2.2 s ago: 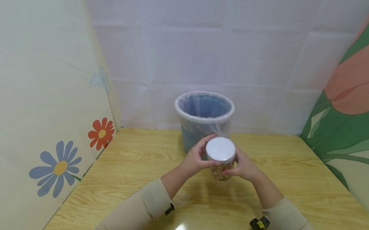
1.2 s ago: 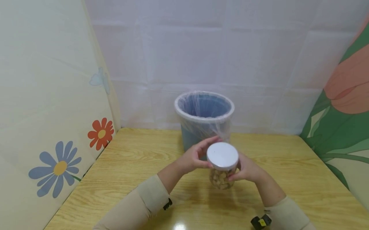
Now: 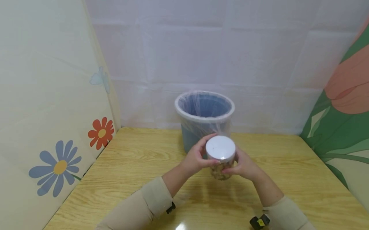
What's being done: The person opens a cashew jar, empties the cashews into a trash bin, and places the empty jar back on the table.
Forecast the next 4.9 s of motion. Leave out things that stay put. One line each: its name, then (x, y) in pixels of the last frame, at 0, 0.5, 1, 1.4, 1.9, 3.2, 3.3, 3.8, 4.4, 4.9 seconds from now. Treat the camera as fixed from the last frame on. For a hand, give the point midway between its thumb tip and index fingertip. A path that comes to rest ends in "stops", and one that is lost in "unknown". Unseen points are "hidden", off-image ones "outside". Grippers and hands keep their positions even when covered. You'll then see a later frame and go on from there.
clear jar of cashews: (221, 165) (221, 165) (220, 166) (221, 165) (222, 164) (226, 160) (227, 160) (228, 159) (230, 157) (233, 156)
white round jar lid: (220, 148) (219, 148) (218, 148) (215, 145) (212, 145) (199, 145) (199, 145) (197, 150) (198, 158) (196, 162)
left hand: (211, 148) (211, 147) (210, 146) (207, 144) (203, 145) (191, 146) (190, 146) (188, 150) (189, 157) (188, 161)
right hand: (216, 157) (215, 156) (215, 157) (215, 157) (216, 158) (220, 156) (220, 156) (221, 156) (224, 154) (226, 153)

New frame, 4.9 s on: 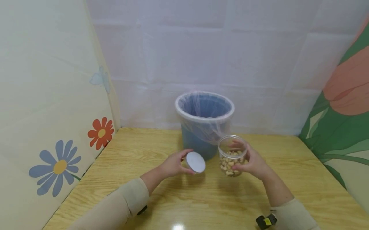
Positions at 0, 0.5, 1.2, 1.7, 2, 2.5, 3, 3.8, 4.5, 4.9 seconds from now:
white round jar lid: (195, 162) (193, 167) (192, 170) (191, 171) (190, 172) (191, 175) stops
left hand: (188, 161) (185, 165) (185, 168) (184, 169) (183, 170) (183, 174) (182, 176) (182, 176) (181, 167) (177, 149)

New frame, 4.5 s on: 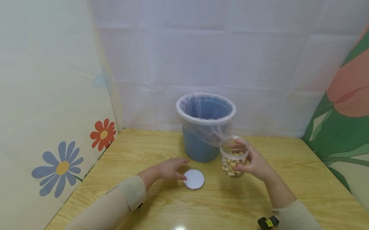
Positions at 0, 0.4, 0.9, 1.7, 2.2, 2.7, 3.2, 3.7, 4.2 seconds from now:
clear jar of cashews: (234, 157) (235, 156) (237, 155) (237, 156) (236, 155) (238, 152) (245, 140) (251, 123) (253, 113)
left hand: (182, 169) (178, 151) (175, 135) (179, 118) (183, 119) stops
right hand: (228, 154) (230, 153) (230, 153) (230, 152) (230, 152) (232, 149) (239, 137) (244, 118) (245, 108)

